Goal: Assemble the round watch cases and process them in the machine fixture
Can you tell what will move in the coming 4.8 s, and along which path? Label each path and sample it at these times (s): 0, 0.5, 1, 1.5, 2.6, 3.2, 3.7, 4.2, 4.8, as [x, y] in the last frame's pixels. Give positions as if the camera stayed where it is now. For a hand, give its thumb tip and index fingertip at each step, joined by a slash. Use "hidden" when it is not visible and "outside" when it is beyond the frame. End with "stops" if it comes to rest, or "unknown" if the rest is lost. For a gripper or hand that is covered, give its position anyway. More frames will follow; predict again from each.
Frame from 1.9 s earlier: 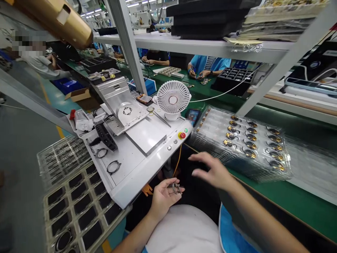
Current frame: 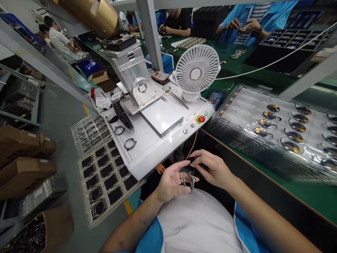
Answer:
round metal watch case: [188, 183] [179, 182] [191, 181] [189, 181] [180, 172] [180, 172] [164, 158] [171, 164] [174, 164]
round black display with ribbon cable: [189, 167] [180, 161] [186, 152] [189, 155] [183, 171] [182, 169] [162, 158] [166, 166] [167, 167]
left hand: [188, 192]/[188, 161] [182, 194]/[178, 158] [193, 192]/[190, 160] [191, 190]/[193, 166] [181, 183]/[174, 164] [185, 183]/[176, 164] [166, 164]/[161, 152] [178, 173]/[166, 153] [181, 173]/[170, 154]
right hand: [195, 162]/[194, 166] [177, 115]/[184, 113] [185, 156]/[181, 154] [186, 160]/[187, 158] [178, 174]/[188, 168] [175, 172]/[185, 172] [169, 139]/[179, 140] [172, 139]/[182, 143] [171, 165]/[181, 168]

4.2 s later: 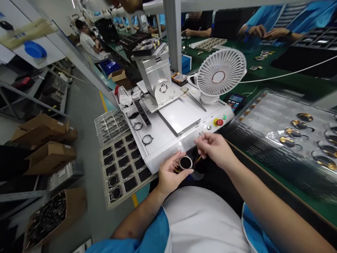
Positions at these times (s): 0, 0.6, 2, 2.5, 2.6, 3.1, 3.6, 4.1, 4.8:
round metal watch case: hidden hidden hidden hidden hidden [163, 56] [183, 26] [227, 132] [209, 149]
round metal watch case: [113, 181] [113, 181] [113, 181] [114, 183] [114, 183] [116, 148] hidden hidden hidden
left hand: [192, 172]/[181, 151] [195, 172]/[185, 152] [169, 181]/[170, 173] [114, 192]/[116, 182] [115, 187]/[117, 180] [124, 146]/[120, 158] [170, 39]/[155, 57] [179, 84]/[171, 58] [201, 174]/[200, 160]
right hand: [190, 139]/[199, 144] [188, 163]/[196, 167] unknown

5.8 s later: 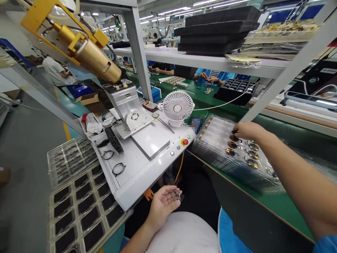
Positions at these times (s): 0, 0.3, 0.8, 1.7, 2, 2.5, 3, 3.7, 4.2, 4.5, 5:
round metal watch case: [176, 195] [177, 196] [183, 196] [163, 198] [161, 206] [178, 204] [177, 207] [169, 198] [167, 198] [169, 199] [158, 182]
round black display with ribbon cable: [235, 131] [238, 129] [189, 166] [165, 181] [158, 183] [175, 176] [178, 178] [169, 195] [168, 195] [168, 196] [157, 183]
left hand: [179, 202]/[176, 189] [179, 203]/[176, 190] [186, 214]/[181, 179] [163, 204]/[164, 178] [164, 219]/[156, 181] [185, 221]/[176, 183] [182, 222]/[177, 187] [173, 213]/[165, 189] [172, 211]/[163, 189] [173, 212]/[164, 190] [160, 188]/[156, 176]
right hand: [236, 132]/[235, 133] [238, 128]/[237, 131] [193, 163]/[191, 159] [171, 146]/[174, 147] [168, 144]/[174, 142] [173, 177]/[174, 178] [175, 181]/[177, 182] [166, 198]/[176, 193] [164, 197]/[174, 190] [163, 199]/[175, 197] [160, 158]/[168, 159]

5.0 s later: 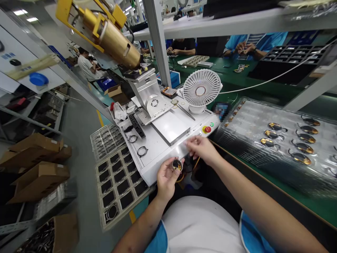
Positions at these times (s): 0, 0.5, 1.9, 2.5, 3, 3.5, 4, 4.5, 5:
round metal watch case: [177, 166] [182, 172] hidden hidden hidden hidden hidden hidden hidden
round metal watch case: hidden hidden hidden hidden [151, 79] [166, 63] [211, 139] [206, 143] [198, 173]
round metal watch case: [111, 212] [111, 212] [111, 212] [111, 215] [124, 169] hidden hidden hidden hidden
round black display with ribbon cable: [177, 166] [182, 172] hidden hidden hidden hidden hidden hidden hidden
left hand: [179, 171]/[175, 160] [190, 181]/[177, 159] [160, 194]/[162, 188] [115, 216]/[116, 213] [130, 168]/[123, 178] [157, 70]/[147, 81] [159, 98]/[156, 82] [171, 167]/[171, 150] [196, 181]/[195, 167]
right hand: [180, 144]/[187, 145] [182, 162]/[192, 165] unknown

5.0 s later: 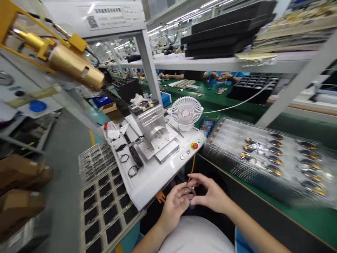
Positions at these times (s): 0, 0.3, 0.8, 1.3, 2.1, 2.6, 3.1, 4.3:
round metal watch case: [189, 192] [190, 192] [185, 198] [187, 199] [169, 206] [190, 209] [189, 209] [178, 199]
round black display with ribbon cable: [251, 141] [251, 141] [250, 141] [212, 161] [166, 180] [187, 180] [187, 180] [177, 196]
left hand: [187, 200]/[187, 185] [191, 198]/[188, 182] [188, 202]/[185, 190] [189, 208]/[187, 187] [173, 218]/[167, 181] [198, 227]/[190, 189] [196, 227]/[189, 194] [181, 214]/[174, 189]
right hand: [190, 197]/[188, 174] [198, 191]/[197, 171] [251, 141]/[253, 143] [217, 161]/[212, 159] [177, 146]/[184, 145] [186, 180]/[186, 178] [185, 181]/[187, 183] [175, 199]/[183, 189]

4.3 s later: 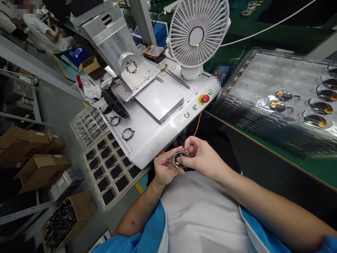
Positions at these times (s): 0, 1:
round metal watch case: [180, 160] [165, 151]
round black display with ribbon cable: [180, 159] [160, 156]
left hand: [184, 172]/[175, 150] [171, 158]/[165, 142]
right hand: [177, 161]/[186, 149] [176, 92]/[187, 98]

